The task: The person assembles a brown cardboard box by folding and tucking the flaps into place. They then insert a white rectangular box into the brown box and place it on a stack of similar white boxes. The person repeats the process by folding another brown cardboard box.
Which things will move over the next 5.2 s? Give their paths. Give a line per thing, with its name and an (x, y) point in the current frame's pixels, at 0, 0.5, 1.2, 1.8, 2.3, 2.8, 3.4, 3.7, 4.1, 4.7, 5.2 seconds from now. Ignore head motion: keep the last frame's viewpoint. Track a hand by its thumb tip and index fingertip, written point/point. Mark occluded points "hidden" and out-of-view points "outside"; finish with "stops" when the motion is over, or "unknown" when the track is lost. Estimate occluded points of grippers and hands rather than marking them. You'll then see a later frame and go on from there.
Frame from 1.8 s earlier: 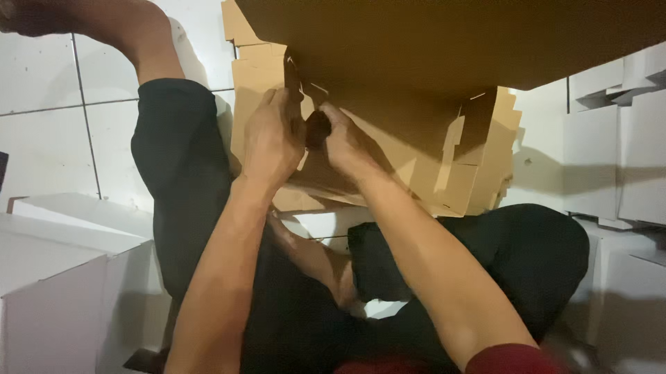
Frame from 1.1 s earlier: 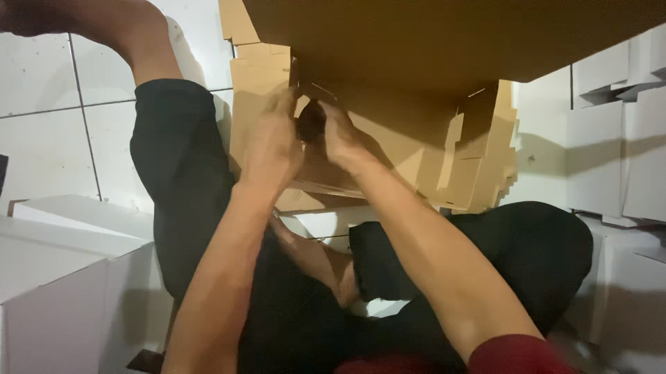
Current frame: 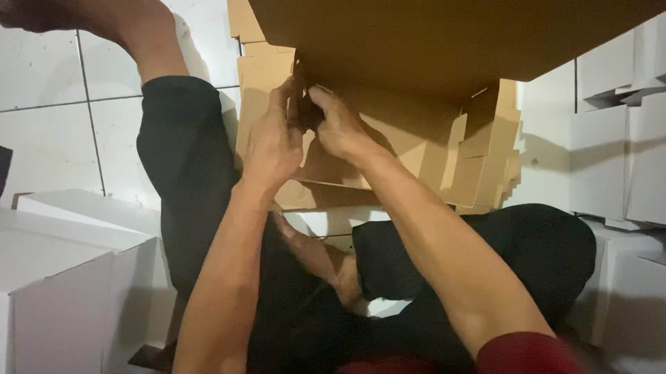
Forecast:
left hand: (288, 127)/(289, 90) (287, 129)/(288, 93) (291, 141)/(293, 93) (293, 135)/(295, 94) (299, 137)/(288, 100) (307, 149)/(292, 105) (310, 128)/(293, 90) (422, 180)/(439, 147) (510, 155)/(506, 112) (486, 149)/(478, 111) (482, 129)/(476, 129)
right hand: (321, 124)/(306, 91) (322, 122)/(305, 97) (306, 134)/(299, 100) (303, 142)/(290, 119) (475, 153)/(500, 114) (475, 143)/(489, 116) (520, 148)/(532, 131) (488, 134)/(519, 103) (493, 129)/(519, 98) (497, 118)/(505, 99) (505, 124)/(503, 113)

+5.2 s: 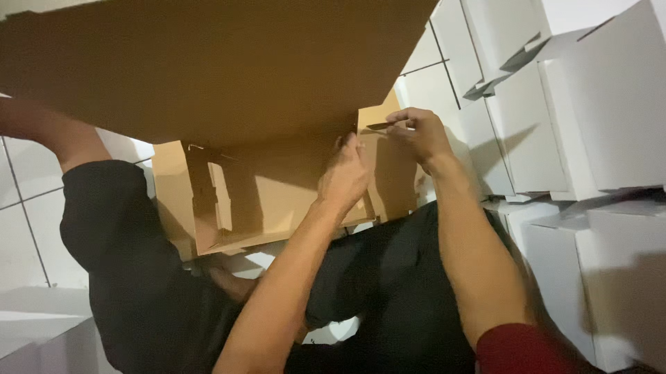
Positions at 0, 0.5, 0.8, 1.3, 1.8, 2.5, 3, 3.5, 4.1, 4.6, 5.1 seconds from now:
left hand: (357, 149)/(359, 148) (351, 151)/(349, 142) (354, 150)/(353, 138) (349, 156)/(345, 139) (354, 157)/(348, 135) (358, 156)/(352, 132) (359, 168)/(354, 130) (361, 154)/(349, 116) (363, 165)/(354, 134) (358, 224)/(373, 198) (352, 222)/(375, 201)
right hand: (391, 137)/(388, 128) (371, 124)/(371, 118) (362, 124)/(363, 118) (376, 126)/(373, 123) (363, 125)/(362, 120) (361, 123)/(364, 124) (369, 117)/(372, 114) (367, 126)/(364, 106) (387, 224)/(379, 198) (385, 211)/(383, 205) (402, 221)/(396, 219)

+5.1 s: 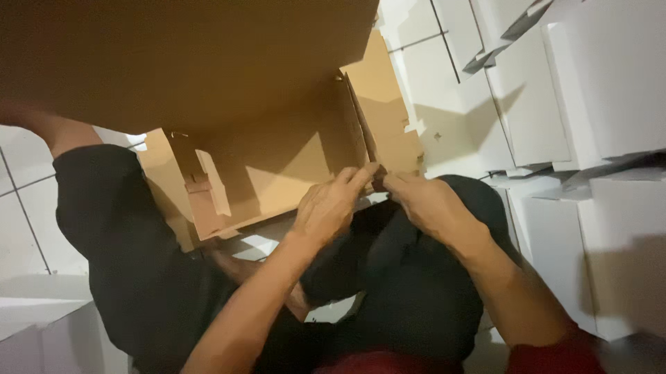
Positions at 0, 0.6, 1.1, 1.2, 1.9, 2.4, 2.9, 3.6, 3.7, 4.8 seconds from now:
right hand: (401, 198)/(395, 196) (385, 188)/(385, 184) (383, 185)/(383, 184) (388, 186)/(385, 185) (381, 183)/(383, 181) (381, 181)/(382, 183) (387, 183)/(379, 179) (389, 190)/(377, 178) (389, 186)/(378, 175) (392, 180)/(378, 176)

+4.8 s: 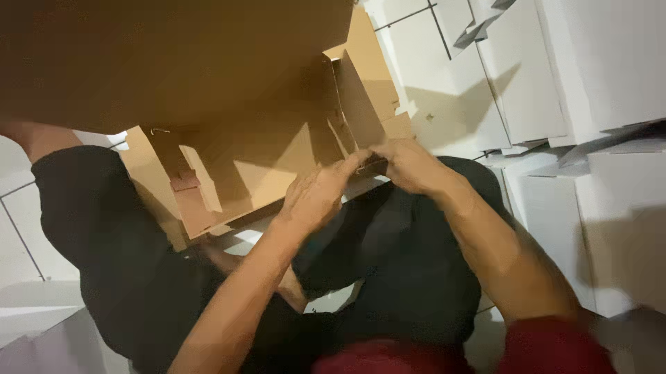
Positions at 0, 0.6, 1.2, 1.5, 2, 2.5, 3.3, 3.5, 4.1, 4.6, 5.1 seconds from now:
left hand: (334, 188)/(370, 156) (331, 192)/(366, 157) (330, 193)/(365, 155) (332, 197)/(364, 155) (332, 197)/(357, 140) (331, 192)/(347, 177) (354, 177)/(362, 160) (350, 176)/(359, 170) (356, 171)/(357, 163) (348, 174)/(356, 161) (355, 173)/(355, 162)
right hand: (385, 167)/(371, 164) (377, 168)/(369, 169) (377, 168)/(364, 169) (371, 167)/(370, 169) (362, 192)/(368, 133) (372, 149)/(364, 170) (366, 155)/(350, 142) (369, 149)/(358, 144) (373, 157)/(366, 145) (365, 165)/(367, 152) (368, 165)/(366, 156)

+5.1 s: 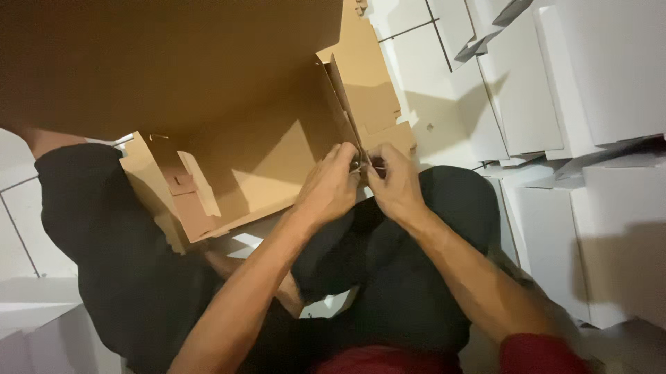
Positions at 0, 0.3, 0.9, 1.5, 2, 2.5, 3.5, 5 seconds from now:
brown cardboard box with open lid: (239, 116) (238, 114) (235, 115) (283, 92) (272, 96) (286, 96) (278, 107) (278, 110)
left hand: (354, 178)/(355, 167) (354, 184)/(356, 161) (357, 186)/(352, 168) (133, 220)/(111, 215) (204, 214)/(177, 199) (200, 162)/(177, 134) (238, 233)/(219, 215) (249, 242)/(245, 244)
right hand: (368, 171)/(366, 162) (358, 173)/(354, 153) (319, 92)/(314, 72) (358, 73)/(367, 76) (275, 165)/(299, 156) (252, 183)/(261, 181) (239, 183)/(259, 193) (243, 181)/(256, 184)

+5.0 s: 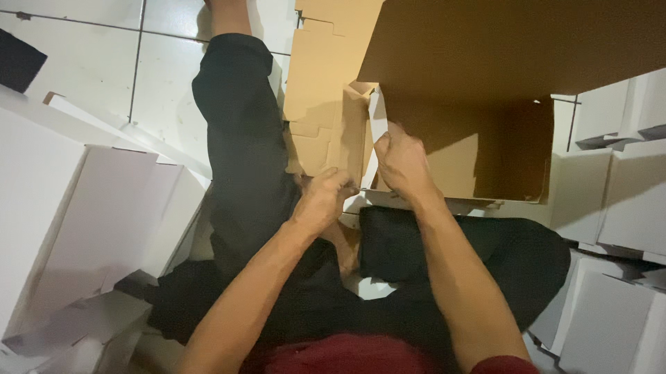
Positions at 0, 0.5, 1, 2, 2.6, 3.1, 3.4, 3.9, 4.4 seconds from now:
left hand: (351, 193)/(346, 193) (356, 194)/(358, 195) (360, 193)/(358, 193) (374, 117)/(357, 102) (367, 90)/(374, 94) (348, 108)/(359, 94) (356, 103)/(359, 94) (367, 96)/(371, 93) (367, 90)/(367, 92)
right hand: (384, 140)/(385, 149) (384, 140)/(385, 144) (381, 142)/(383, 147) (383, 137)/(379, 123) (380, 132)/(377, 133) (385, 137)/(385, 133) (385, 133)/(382, 138) stops

